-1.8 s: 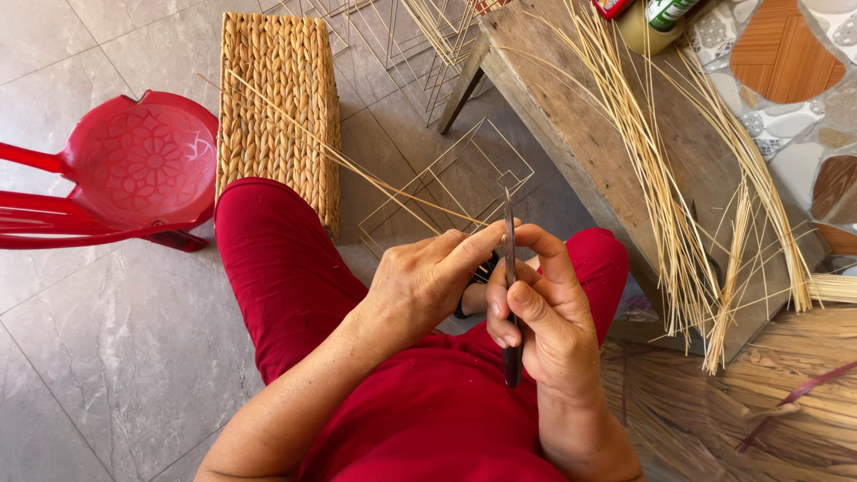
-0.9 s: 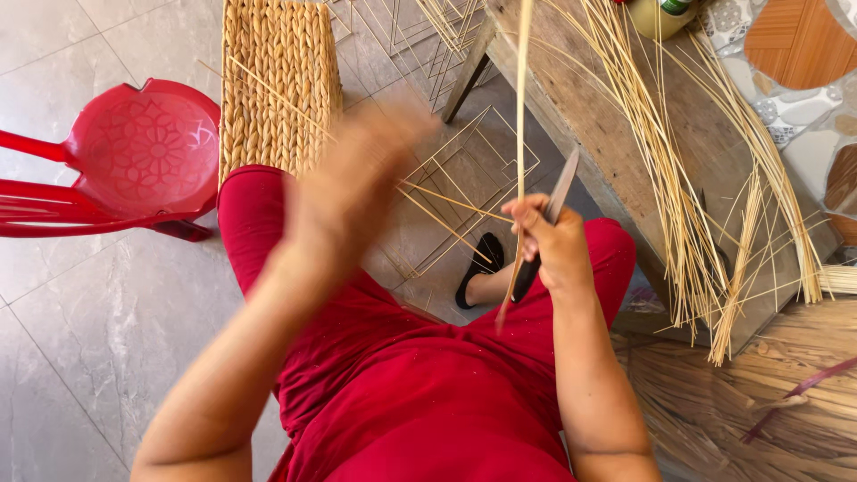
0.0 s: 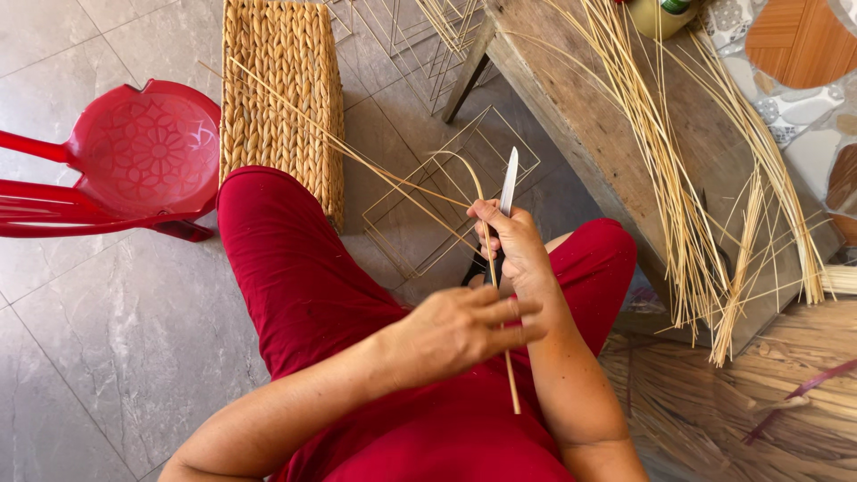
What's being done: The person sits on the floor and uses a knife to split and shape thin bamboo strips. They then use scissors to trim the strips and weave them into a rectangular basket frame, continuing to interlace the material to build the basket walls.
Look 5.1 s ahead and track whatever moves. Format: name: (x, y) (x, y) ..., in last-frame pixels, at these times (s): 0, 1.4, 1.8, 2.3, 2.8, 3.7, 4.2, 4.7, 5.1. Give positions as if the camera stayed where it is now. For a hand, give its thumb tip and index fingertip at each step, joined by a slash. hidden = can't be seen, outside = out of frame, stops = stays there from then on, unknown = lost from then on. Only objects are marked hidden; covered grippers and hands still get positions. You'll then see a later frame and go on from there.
black-handled knife: (503, 218) (514, 282) (515, 284) (515, 284) (515, 283) (502, 287) (512, 236) (545, 229) (612, 187)
long thin bamboo strip: (490, 261) (462, 228) (461, 226) (462, 226) (463, 226) (462, 207) (279, 199) (120, 38) (588, 152)
left hand: (498, 340)/(540, 328) (494, 249)/(503, 219) (495, 247)/(503, 216) (486, 248)/(504, 216) (484, 244)/(502, 216) (469, 233)/(479, 189) (157, 205)/(140, 179) (171, 182)/(111, 110) (546, 316)/(591, 294)
right hand: (480, 203)/(476, 215) (531, 266)/(513, 217) (530, 269)/(509, 220) (531, 268)/(511, 222) (527, 262)/(509, 217) (495, 247)/(486, 205) (498, 199)/(494, 176) (540, 183)/(527, 185) (586, 171)/(573, 149)

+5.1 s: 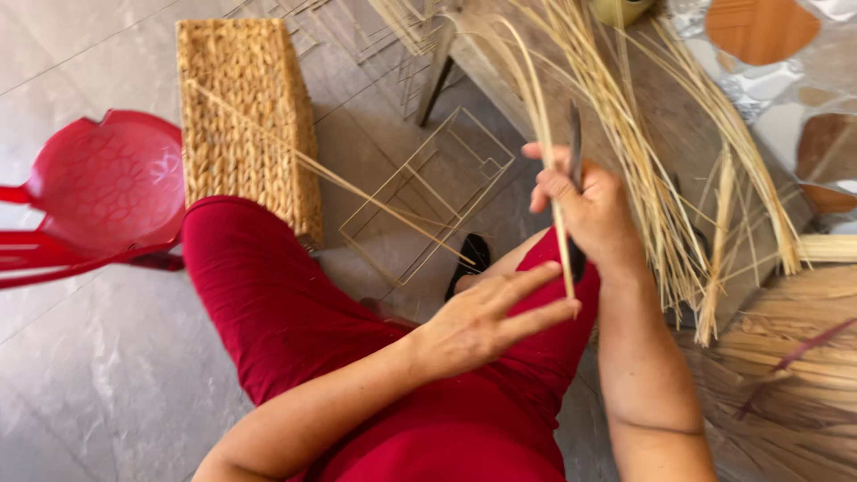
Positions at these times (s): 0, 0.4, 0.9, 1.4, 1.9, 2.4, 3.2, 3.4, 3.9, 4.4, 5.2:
black-handled knife: (576, 187) (700, 196) (532, 202) (399, 207) (397, 199) (438, 197) (484, 242) (493, 275) (471, 283) stops
long thin bamboo strip: (549, 154) (686, 149) hidden hidden hidden hidden hidden hidden hidden hidden hidden
long thin bamboo strip: (328, 174) (328, 174) (328, 174) (310, 164) (309, 153) (402, 167) (418, 216) (425, 216) (421, 219) stops
long thin bamboo strip: (335, 181) (335, 181) (334, 178) (314, 169) (310, 164) (324, 177) stops
left hand: (522, 323)/(562, 299) (428, 255)/(439, 223) (323, 159)/(319, 145) (286, 157)/(284, 146) (294, 157)/(292, 147) (368, 200)/(381, 181) (451, 233)/(458, 190) (456, 227)/(458, 206) (456, 234)/(450, 223) (455, 236)/(453, 221) (447, 236)/(460, 220)
right hand: (548, 174)/(534, 152) (691, 196)/(685, 186) (573, 180)/(566, 175) (394, 216)/(400, 208) (394, 208)/(397, 206) (411, 182)/(411, 181) (493, 202)/(461, 195) (507, 247)/(486, 198) (475, 264)/(456, 216) (478, 264)/(458, 219) (480, 256)/(461, 221)

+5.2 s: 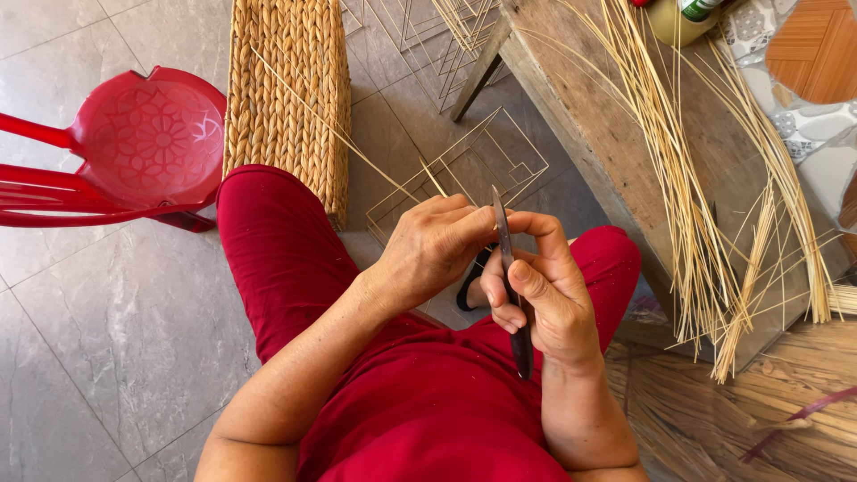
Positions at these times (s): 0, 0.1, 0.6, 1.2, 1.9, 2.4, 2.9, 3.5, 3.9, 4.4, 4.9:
black-handled knife: (512, 283) (510, 281) (506, 277) (506, 275) (495, 276) (505, 228) (522, 222) (519, 231) (627, 238) (733, 223) (508, 262)
long thin bamboo strip: (462, 217) (461, 217) (469, 225) (454, 226) (466, 200) (221, 203) (245, 166) (461, 168) (576, 175) hidden hidden
left hand: (487, 236)/(506, 222) (488, 236)/(508, 220) (492, 236)/(502, 218) (485, 234)/(476, 223) (474, 241)/(499, 218) (151, 222)/(119, 183) (97, 185)/(44, 137) (483, 316)/(522, 301) (515, 313)/(547, 303) (411, 210)/(407, 199) (407, 215)/(404, 217)
right hand: (524, 261)/(506, 223) (522, 259)/(505, 223) (515, 255)/(502, 217) (514, 255)/(501, 218) (486, 235)/(481, 200) (487, 192)/(486, 172) (508, 190)/(507, 172) (514, 193)/(482, 192) (597, 237)/(588, 221) (717, 232)/(719, 227) (483, 221)/(475, 218)

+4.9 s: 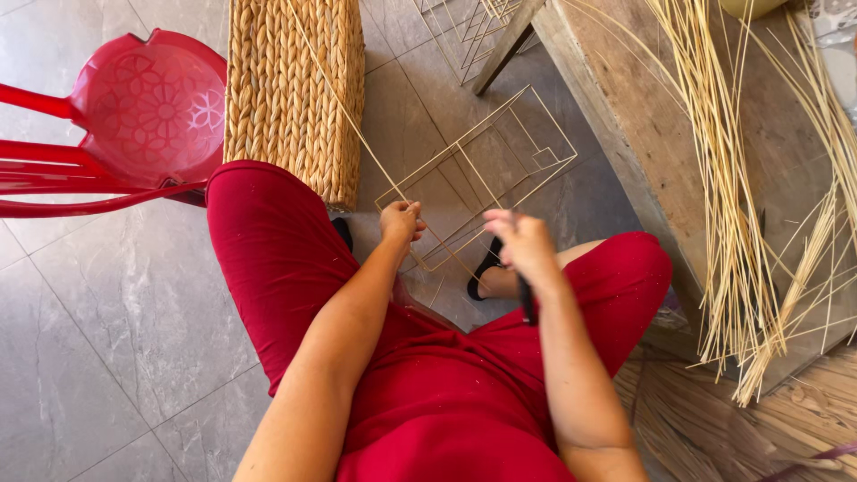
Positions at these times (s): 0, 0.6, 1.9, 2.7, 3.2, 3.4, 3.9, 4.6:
black-handled knife: (521, 268) (475, 261) (492, 244) (485, 265) (493, 260) (514, 271) (555, 340) (536, 336)
long thin bamboo strip: (364, 145) (403, 145) (481, 138) (420, 112) (436, 118) (454, 124) (525, 271) (520, 288)
left hand: (417, 203)/(415, 203) (436, 189)/(435, 181) (397, 161)/(401, 167) (408, 65)/(426, 47) unknown
right hand: (497, 222)/(489, 216) (449, 229)/(448, 230) (482, 216)/(477, 215) (461, 248)/(458, 246) (478, 230)/(471, 217) (527, 226)/(499, 207) (585, 316)/(571, 243) (558, 309)/(542, 253)

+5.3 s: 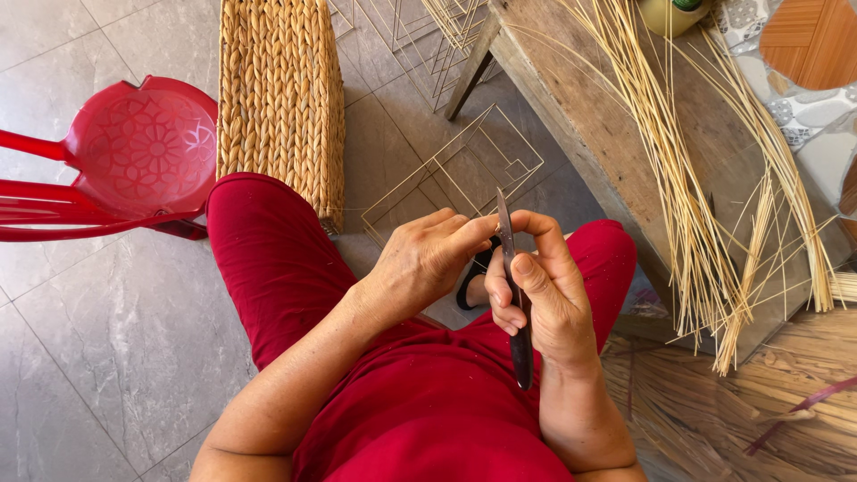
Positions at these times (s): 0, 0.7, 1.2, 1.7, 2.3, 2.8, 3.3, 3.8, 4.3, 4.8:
black-handled knife: (514, 288) (503, 283) (505, 287) (501, 307) (472, 305) (487, 274) (493, 271) (642, 310) (664, 430) (655, 339)
long thin bamboo strip: (493, 233) (487, 232) (487, 229) (459, 232) (421, 207) (504, 158) (417, 151) (302, 143) (395, 168) (471, 211)
fine bamboo sliver: hidden hidden hidden hidden hidden (594, 126) (585, 142) (733, 242) (688, 358) hidden
left hand: (484, 246)/(502, 216) (465, 241)/(486, 225) (469, 244)/(480, 229) (471, 263)/(466, 218) (423, 180)/(417, 158) (450, 222)/(434, 187) (436, 194)/(429, 194) (141, 102)/(158, 115) (233, 116)/(244, 116) (360, 149)/(367, 146)
right hand: (527, 256)/(508, 222) (512, 252)/(496, 226) (506, 252)/(492, 226) (495, 263)/(479, 239) (444, 249)/(437, 234) (478, 218)/(463, 210) (492, 217)/(483, 204) (669, 266)/(665, 252) (683, 374)/(687, 365) (672, 325)/(660, 286)

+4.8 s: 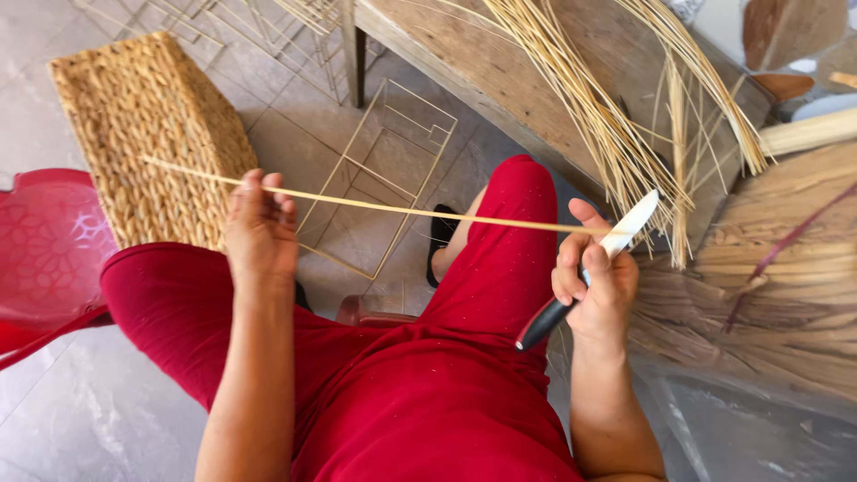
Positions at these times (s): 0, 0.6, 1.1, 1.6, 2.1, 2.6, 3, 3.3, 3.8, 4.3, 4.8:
black-handled knife: (589, 270) (446, 259) (425, 291) (407, 307) (406, 302) (403, 297) (399, 294) (400, 291) (400, 282) (360, 281) (358, 277)
long thin bamboo strip: (375, 206) (352, 245) (317, 251) (312, 251) (310, 251) (308, 250) (319, 246) (331, 241) (351, 232) (344, 226) (335, 182)
left hand: (246, 180)/(253, 174) (407, 267)/(399, 236) (376, 248)/(365, 238) (374, 250)/(360, 241) (373, 249)/(358, 242) (371, 251)/(355, 243) (367, 246)/(357, 232) (364, 247)/(352, 224) (359, 244)/(354, 216) (275, 250)/(290, 254) (312, 328)/(330, 351)
right hand: (599, 252)/(580, 216) (414, 249)/(411, 244) (437, 262)/(399, 211) (412, 284)/(383, 227) (411, 276)/(387, 224) (408, 271)/(385, 232) (399, 267)/(375, 228) (399, 263)/(379, 222) (395, 253)/(371, 213) (370, 288)/(348, 250) (347, 291)/(348, 222)

